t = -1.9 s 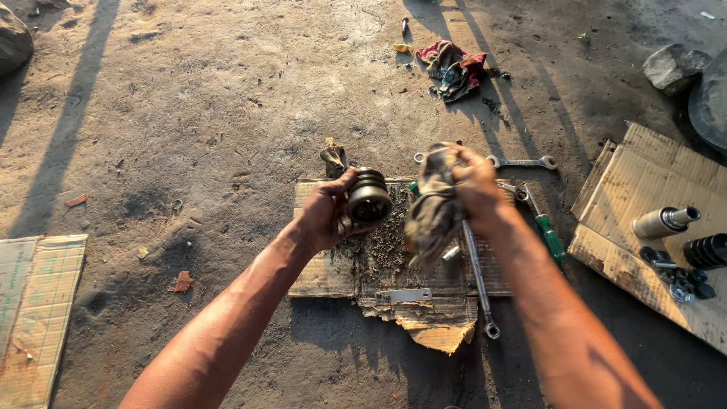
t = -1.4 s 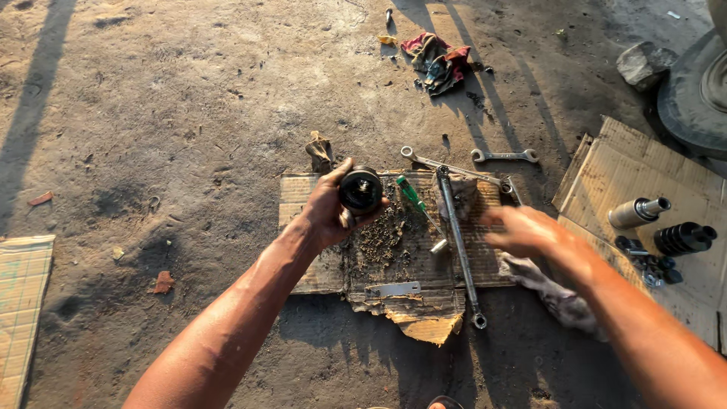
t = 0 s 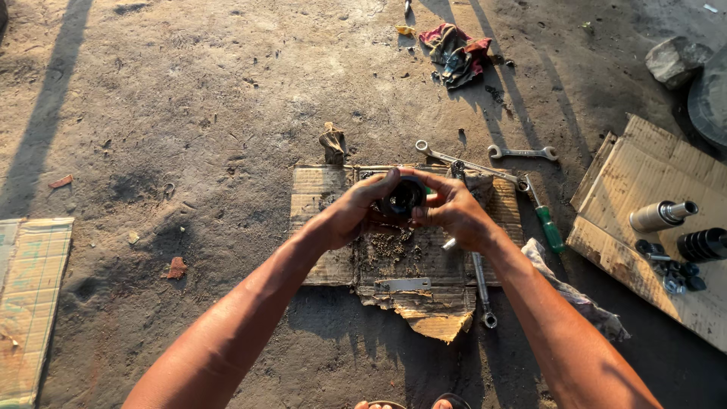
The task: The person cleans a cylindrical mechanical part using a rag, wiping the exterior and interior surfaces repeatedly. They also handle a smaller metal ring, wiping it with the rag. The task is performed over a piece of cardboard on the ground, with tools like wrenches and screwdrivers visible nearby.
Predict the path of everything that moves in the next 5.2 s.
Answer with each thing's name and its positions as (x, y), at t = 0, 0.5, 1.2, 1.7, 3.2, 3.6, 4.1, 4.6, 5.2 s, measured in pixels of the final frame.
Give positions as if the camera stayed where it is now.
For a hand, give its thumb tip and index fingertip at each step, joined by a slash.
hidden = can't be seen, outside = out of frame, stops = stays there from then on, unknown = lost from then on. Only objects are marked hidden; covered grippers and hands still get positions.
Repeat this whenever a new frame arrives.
black ribbed cylindrical boot with metal collar: (401, 197) (404, 194) (399, 193) (400, 198) (388, 196) (389, 150) (380, 149) (370, 167) (357, 162)
left hand: (389, 169)/(405, 177) (393, 179)/(413, 171) (410, 227)/(414, 182) (411, 231)/(422, 188) (385, 224)/(405, 187) (382, 183)/(406, 138) (385, 160)/(394, 150) (379, 189)/(393, 162) (366, 177)/(379, 147)
right hand: (411, 215)/(402, 171) (415, 205)/(405, 169) (413, 217)/(402, 169) (419, 197)/(409, 180) (406, 179)/(396, 184) (406, 142)/(396, 139) (397, 180)/(376, 154) (360, 231)/(355, 171) (361, 227)/(356, 171)

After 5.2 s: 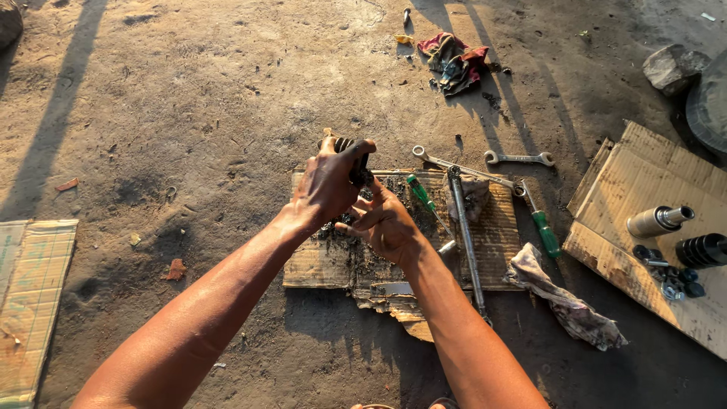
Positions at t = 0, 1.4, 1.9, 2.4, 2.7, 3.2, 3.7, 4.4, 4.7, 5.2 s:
black ribbed cylindrical boot with metal collar: (353, 161) (345, 164) (338, 172) (335, 173) (333, 173) (341, 186) (336, 173) (320, 173) (312, 173) (323, 190)
left hand: (361, 176)/(374, 146) (353, 168)/(352, 142) (351, 190)/(333, 153) (348, 193)/(331, 158) (337, 169)/(325, 144) (339, 203)/(330, 169) (328, 187)/(325, 145) (321, 170)/(325, 138) (320, 178)/(309, 157) (334, 210)/(330, 172)
right hand: (356, 225)/(352, 170) (371, 222)/(370, 173) (363, 219)/(341, 183) (369, 219)/(346, 184) (345, 231)/(332, 186) (349, 230)/(338, 203) (341, 217)/(327, 185) (338, 205)/(320, 177) (355, 215)/(358, 170) (377, 227)/(357, 187)

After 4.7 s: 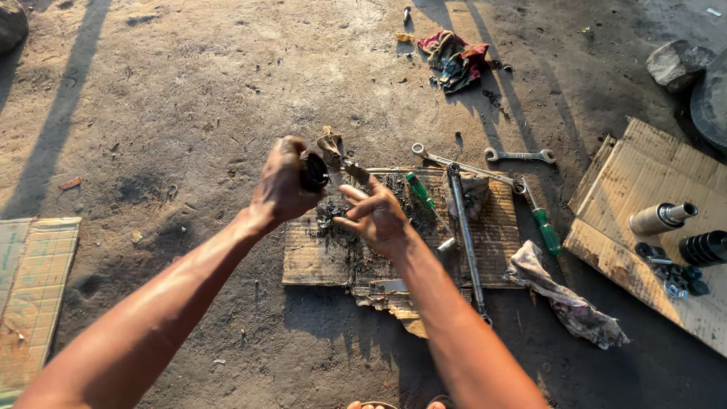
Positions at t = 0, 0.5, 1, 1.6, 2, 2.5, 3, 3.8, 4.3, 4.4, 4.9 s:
black ribbed cylindrical boot with metal collar: (312, 173) (322, 189) (333, 181) (324, 197) (327, 200) (319, 225) (323, 294) stops
small greasy brown rag: (331, 148) (331, 148) (331, 148) (331, 148) (331, 148) (331, 148) (331, 148) (331, 126) (337, 89) (352, 124) (367, 177)
left hand: (320, 177)/(309, 156) (334, 209)/(330, 171) (330, 193)/(339, 165) (342, 199)/(341, 193) (347, 195)/(343, 199) (335, 241)/(329, 227) (320, 325)/(323, 274) (337, 140)/(332, 143) (326, 101)/(328, 97) (339, 132)/(343, 127) (341, 169)/(339, 171)
right hand: (354, 214)/(358, 169) (377, 226)/(356, 185) (350, 236)/(345, 199) (368, 230)/(370, 187) (353, 238)/(354, 196) (385, 215)/(393, 178) (394, 205)/(394, 174) (400, 188)/(401, 161) (397, 163)/(420, 126) (395, 157)/(427, 117) (405, 181)/(448, 138)

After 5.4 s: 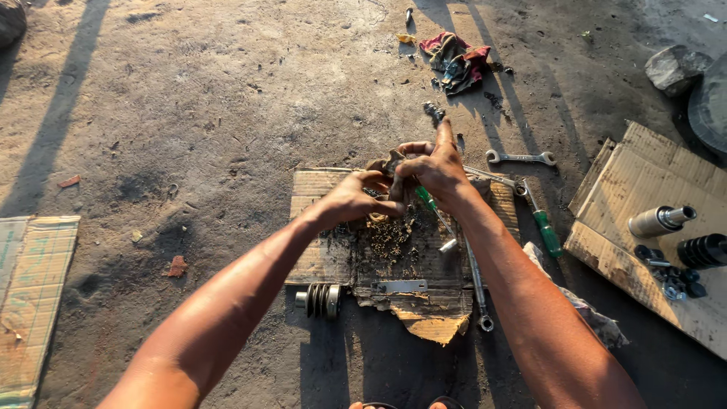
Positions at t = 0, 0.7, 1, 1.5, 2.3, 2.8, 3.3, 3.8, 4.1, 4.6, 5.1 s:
black ribbed cylindrical boot with metal collar: (319, 300) (319, 300) (319, 300) (319, 300) (319, 300) (319, 300) (319, 300) (319, 300) (319, 300) (319, 300) (340, 272)
small greasy brown rag: (387, 176) (371, 223) (373, 220) (366, 221) (356, 211) (356, 204) (362, 198) (362, 196) (363, 197) (357, 198) (342, 216)
left hand: (396, 209)/(391, 179) (347, 235)/(347, 236) (354, 220)/(350, 221) (346, 226)/(350, 216) (364, 227)/(357, 234) (368, 220)/(368, 226) (365, 210)/(368, 204) (351, 210)/(352, 205) (361, 205)/(361, 201) (347, 193)/(344, 205) (335, 300)/(349, 270)
right hand: (404, 170)/(434, 120) (417, 223)/(417, 178) (405, 250)/(384, 216) (405, 241)/(395, 233) (386, 238)/(378, 214) (386, 236)/(374, 208) (380, 241)/(366, 204) (365, 227)/(365, 215) (364, 214)/(368, 214) (364, 210)/(372, 203) (393, 206)/(395, 193)

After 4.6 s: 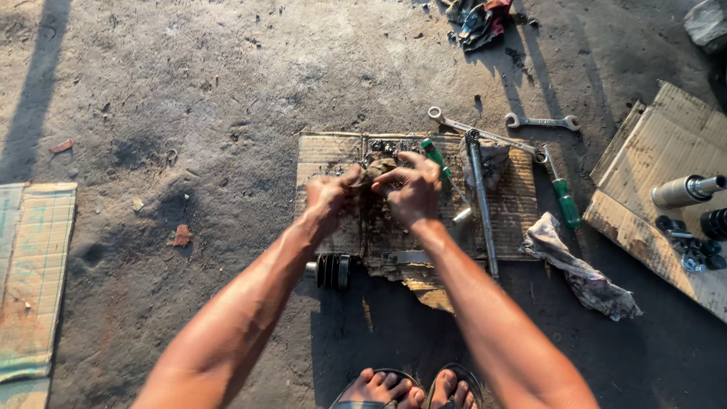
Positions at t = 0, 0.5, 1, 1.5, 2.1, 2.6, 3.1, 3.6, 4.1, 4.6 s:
black ribbed cylindrical boot with metal collar: (331, 270) (349, 256) (384, 191) (391, 196) (390, 175) (395, 168) (392, 151) (367, 134) (301, 144) (342, 168)
small greasy brown rag: (370, 180) (358, 202) stops
left hand: (356, 170)/(353, 183) (343, 282)/(357, 251) (380, 226)/(398, 173) (378, 230)/(405, 186) (385, 194)/(399, 167) (386, 169)/(397, 141) (380, 146)/(398, 117) (349, 138)/(361, 104) (332, 169)/(305, 130) (364, 191)/(348, 140)
right hand: (374, 188)/(382, 181) (405, 186)/(408, 172) (397, 214)/(385, 185) (414, 182)/(397, 183) (416, 179)/(399, 175) (374, 211)/(375, 197) (386, 175)/(410, 179) (398, 172)/(383, 153) (389, 204)/(393, 173) (396, 193)/(406, 173)

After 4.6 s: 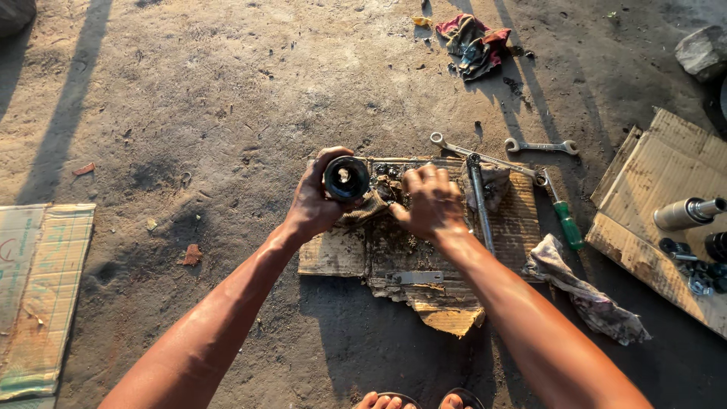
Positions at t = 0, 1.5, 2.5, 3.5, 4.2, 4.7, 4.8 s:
black ribbed cylindrical boot with metal collar: (345, 180) (363, 167) (360, 172) (349, 164) (316, 165) (329, 171) (329, 169)
left hand: (366, 203)/(351, 154) (357, 143)/(362, 141) (356, 120)/(363, 144) (314, 117)/(344, 141) (270, 135)/(313, 139) (278, 133)/(332, 144) (279, 132)/(332, 143)
right hand: (397, 206)/(407, 186) (401, 177)/(395, 180) (357, 200)/(363, 170) (352, 203)/(349, 188) (384, 222)/(387, 199) (378, 211)/(371, 198) (375, 210)/(377, 193)

